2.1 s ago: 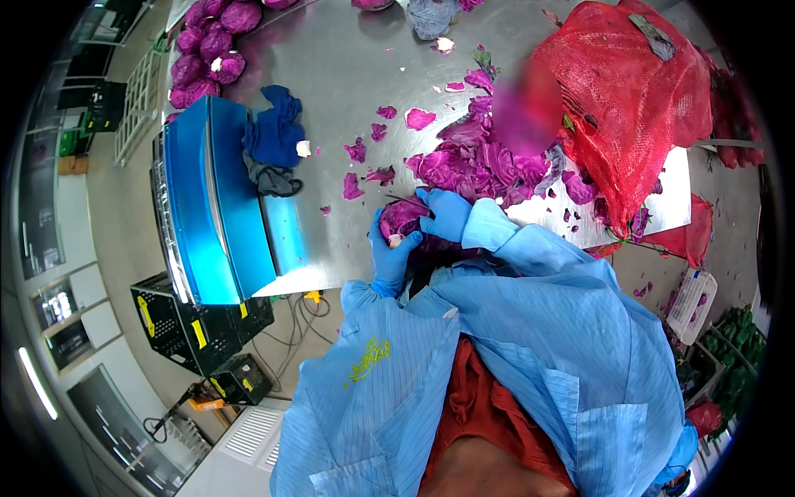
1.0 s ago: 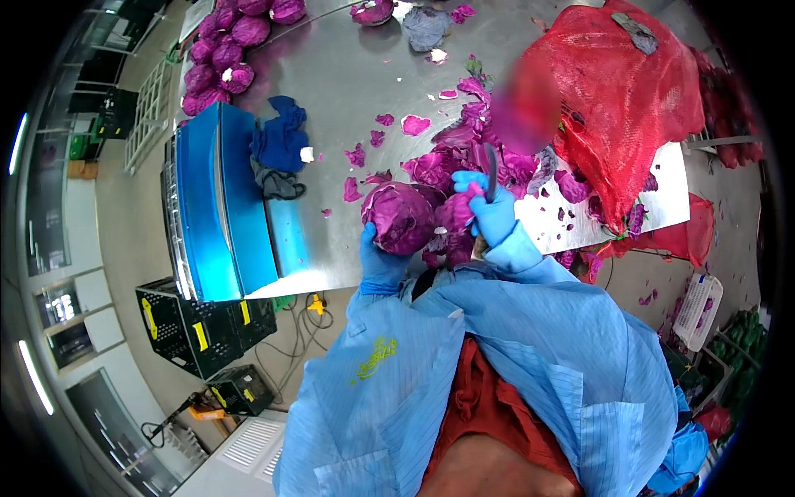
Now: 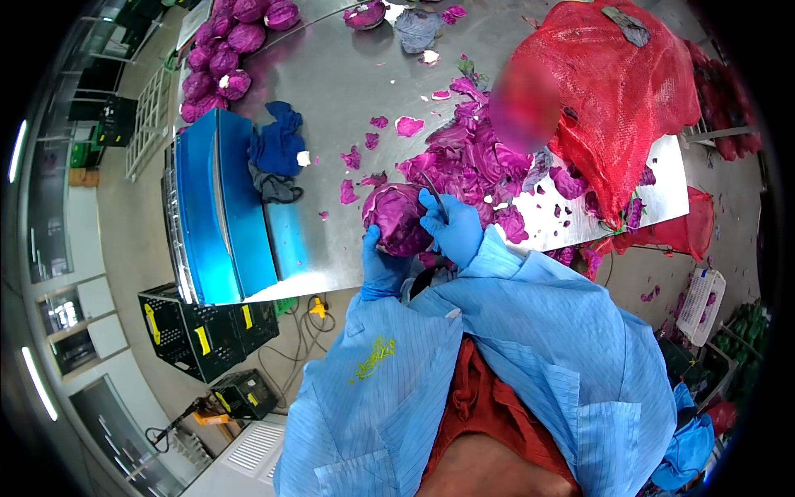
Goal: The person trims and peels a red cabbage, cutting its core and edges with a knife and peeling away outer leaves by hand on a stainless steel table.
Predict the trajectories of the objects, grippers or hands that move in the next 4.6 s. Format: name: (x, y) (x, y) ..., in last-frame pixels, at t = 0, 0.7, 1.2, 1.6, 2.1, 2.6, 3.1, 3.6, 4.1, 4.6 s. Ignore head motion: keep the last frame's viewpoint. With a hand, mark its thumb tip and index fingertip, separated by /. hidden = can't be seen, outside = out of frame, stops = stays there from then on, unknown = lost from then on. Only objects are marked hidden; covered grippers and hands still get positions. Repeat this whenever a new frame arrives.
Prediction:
red cabbage: (396, 219) (408, 225) (414, 230) (411, 230) (411, 231) (425, 242) (434, 247) (439, 254) (433, 251) (427, 255)
small curved knife: (436, 198) (418, 198) (415, 218) (411, 224) (430, 175) (432, 195) (439, 210) (448, 208) (447, 218) (441, 225)
left hand: (371, 227)/(397, 206) (411, 242)/(388, 200) (418, 240)/(398, 204) (415, 236)/(398, 202) (411, 260)/(389, 188) (417, 275)/(408, 197) (424, 284)/(424, 212) (428, 291)/(432, 222) (422, 287)/(419, 217) (421, 290)/(419, 219)
right hand: (423, 222)/(424, 201) (419, 232)/(403, 180) (430, 231)/(414, 196) (428, 221)/(411, 196) (444, 187)/(413, 160) (440, 230)/(407, 212) (451, 242)/(422, 232) (456, 235)/(450, 234) (452, 233)/(423, 211) (444, 241)/(436, 235)

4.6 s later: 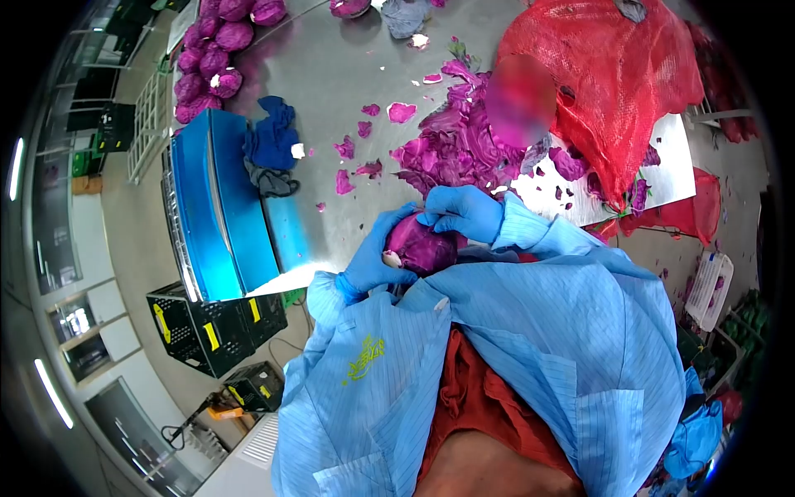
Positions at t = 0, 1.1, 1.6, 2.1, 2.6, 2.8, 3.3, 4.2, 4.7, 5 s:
red cabbage: (420, 244) (413, 240) (405, 243) (403, 245) (403, 247) (406, 245) (392, 238) (393, 226) (373, 213) (385, 215)
small curved knife: (434, 212) (433, 189) (497, 167) (430, 220) (418, 210) (411, 211) (445, 191) (441, 166) (436, 180) (410, 186)
left hand: (415, 280)/(411, 208) (409, 277)/(398, 205) (404, 277)/(385, 210) (402, 277)/(380, 216) (405, 278)/(377, 219) (407, 277)/(380, 219) (377, 258)/(374, 220) (367, 243)/(383, 220) (345, 221)/(369, 192) (351, 226)/(384, 193)
right hand: (437, 229)/(429, 223) (424, 214)/(418, 208) (476, 209)/(465, 194) (421, 244)/(407, 212) (423, 230)/(421, 216) (426, 230)/(421, 213) (455, 211)/(440, 194) (437, 187)/(439, 197) (436, 202)/(431, 145) (397, 219)/(387, 179)

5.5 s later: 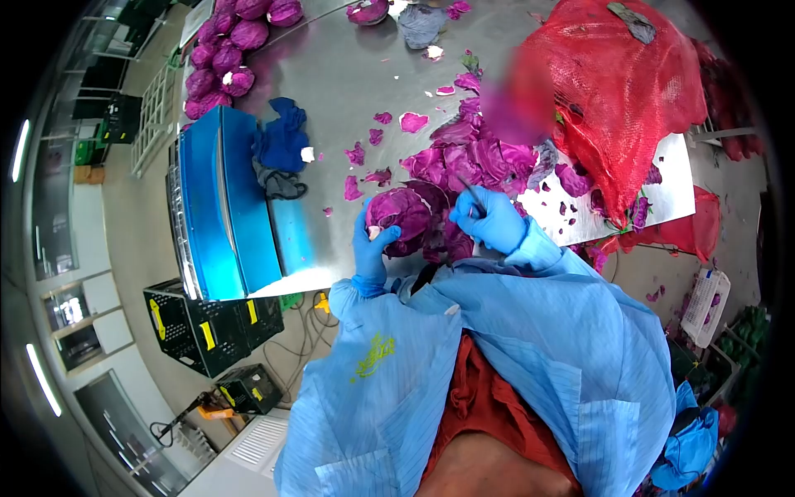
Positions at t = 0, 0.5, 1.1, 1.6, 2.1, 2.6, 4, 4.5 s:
red cabbage: (399, 221) (415, 221) (415, 219) (416, 222) (418, 225) (418, 230) (416, 216) (415, 209)
small curved knife: (471, 194) (421, 203) (408, 213) (413, 218) (418, 223) (422, 227) (410, 244) (451, 194)
left hand: (397, 230)/(375, 201) (421, 236)/(396, 194) (416, 233)/(400, 189) (420, 242)/(403, 193) (426, 250)/(397, 201) (423, 256)/(400, 203) (422, 217)/(381, 187) (420, 236)/(389, 183)
right hand: (457, 225)/(455, 212) (428, 227)/(407, 198) (428, 220)/(415, 201) (427, 175)/(430, 177) (431, 222)/(421, 199) (431, 218)/(420, 210) (419, 248)/(407, 236) (445, 219)/(443, 190)

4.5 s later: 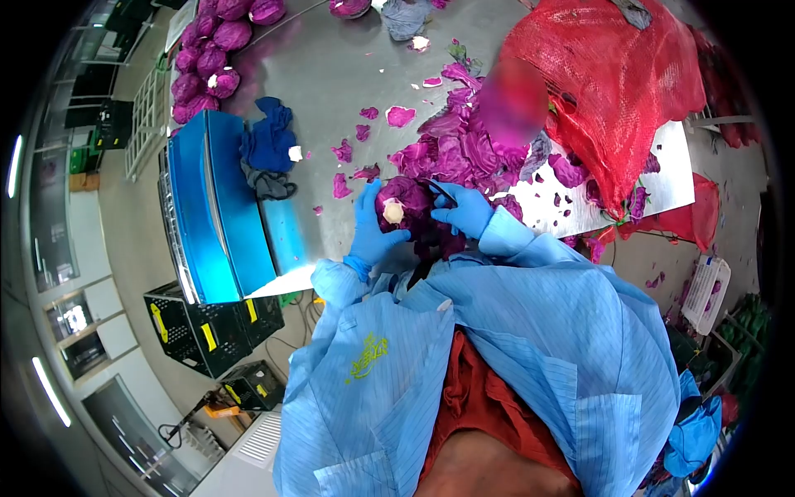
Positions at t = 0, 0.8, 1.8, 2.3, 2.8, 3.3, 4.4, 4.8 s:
red cabbage: (404, 206) (405, 208) (394, 207) (386, 208) (405, 202) (406, 200) (416, 199) (415, 197)
small curved knife: (440, 190) (463, 169) (465, 182) (453, 176) (416, 210) (418, 213) (430, 205) (431, 196)
left hand: (409, 234)/(375, 181) (419, 222)/(376, 176) (378, 212)/(377, 184) (344, 211)/(380, 190) (422, 217)/(378, 183) (418, 212)/(380, 182) (426, 205)/(385, 181) (426, 197)/(382, 179)
right hand: (433, 216)/(431, 186) (444, 187)/(445, 182) (471, 203)/(455, 208) (457, 191)/(442, 202) (429, 221)/(433, 218) (431, 221)/(437, 217) (442, 213)/(453, 212) (444, 203)/(453, 204)

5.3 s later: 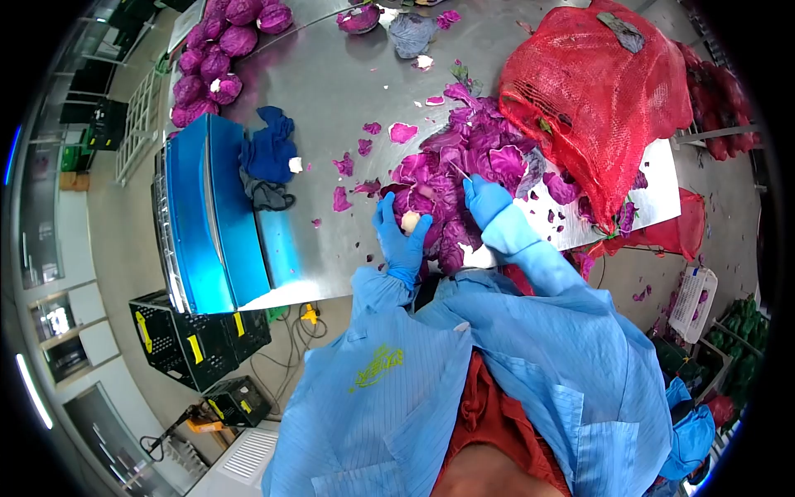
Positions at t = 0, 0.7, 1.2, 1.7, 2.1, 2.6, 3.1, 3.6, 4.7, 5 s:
red cabbage: (419, 214) (410, 226) (414, 235) (413, 238) (412, 236) (414, 247) (415, 253) (425, 260) (425, 258) (414, 260)
small curved knife: (461, 173) (454, 141) (414, 198) (401, 207) (405, 205) (422, 187) (416, 202) (457, 214) (439, 223) (457, 207)
left hand: (428, 217)/(388, 194) (413, 249)/(385, 211) (419, 264)/(383, 220) (420, 251)/(384, 226) (420, 252)/(382, 225) (417, 266)/(390, 227) (408, 284)/(391, 207) (420, 299)/(413, 227) (420, 297)/(410, 225) (412, 297)/(393, 229)
right hand: (461, 184)/(467, 184) (438, 160)/(441, 160) (416, 228)/(410, 205) (421, 224)/(407, 203) (421, 226)/(425, 214) (429, 209)/(423, 206) (417, 233)/(389, 219) (452, 243)/(438, 236) (442, 229)/(425, 225) (451, 234)/(442, 213)

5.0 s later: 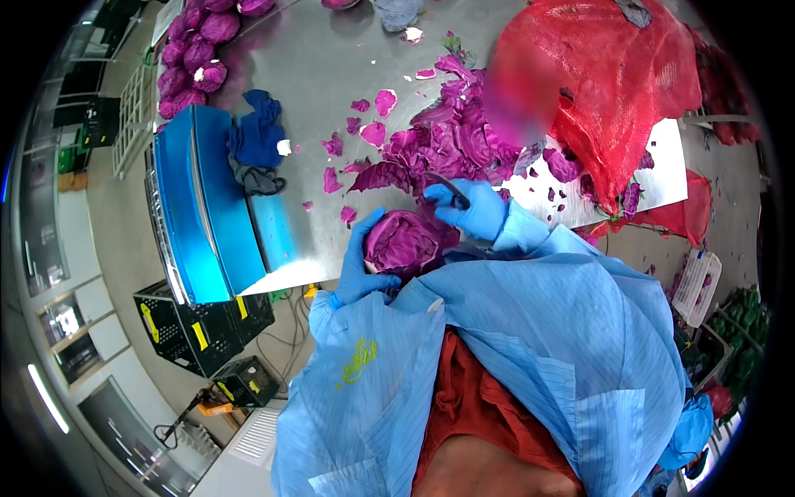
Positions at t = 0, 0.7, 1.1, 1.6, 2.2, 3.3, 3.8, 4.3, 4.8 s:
red cabbage: (402, 245) (397, 248) (396, 250) (372, 244) (388, 242) (397, 242) (401, 244) (398, 239) (388, 230)
small curved knife: (448, 188) (409, 226) (418, 214) (453, 173) (402, 237) (414, 246) (441, 268) (423, 235) (423, 261)
left hand: (401, 284)/(380, 213) (407, 285)/(374, 222) (404, 280)/(372, 223) (343, 264)/(363, 230) (377, 247)/(370, 211) (387, 244)/(387, 210) (395, 249)/(393, 215) (384, 235)/(383, 214) (361, 218)/(384, 205)
right hand: (442, 217)/(432, 195) (426, 237)/(416, 217) (423, 229)/(419, 223) (449, 192)/(446, 162) (399, 245)/(378, 233) (419, 250)/(414, 242) (443, 280)/(426, 268) (428, 249)/(399, 223) (425, 260)/(411, 243)

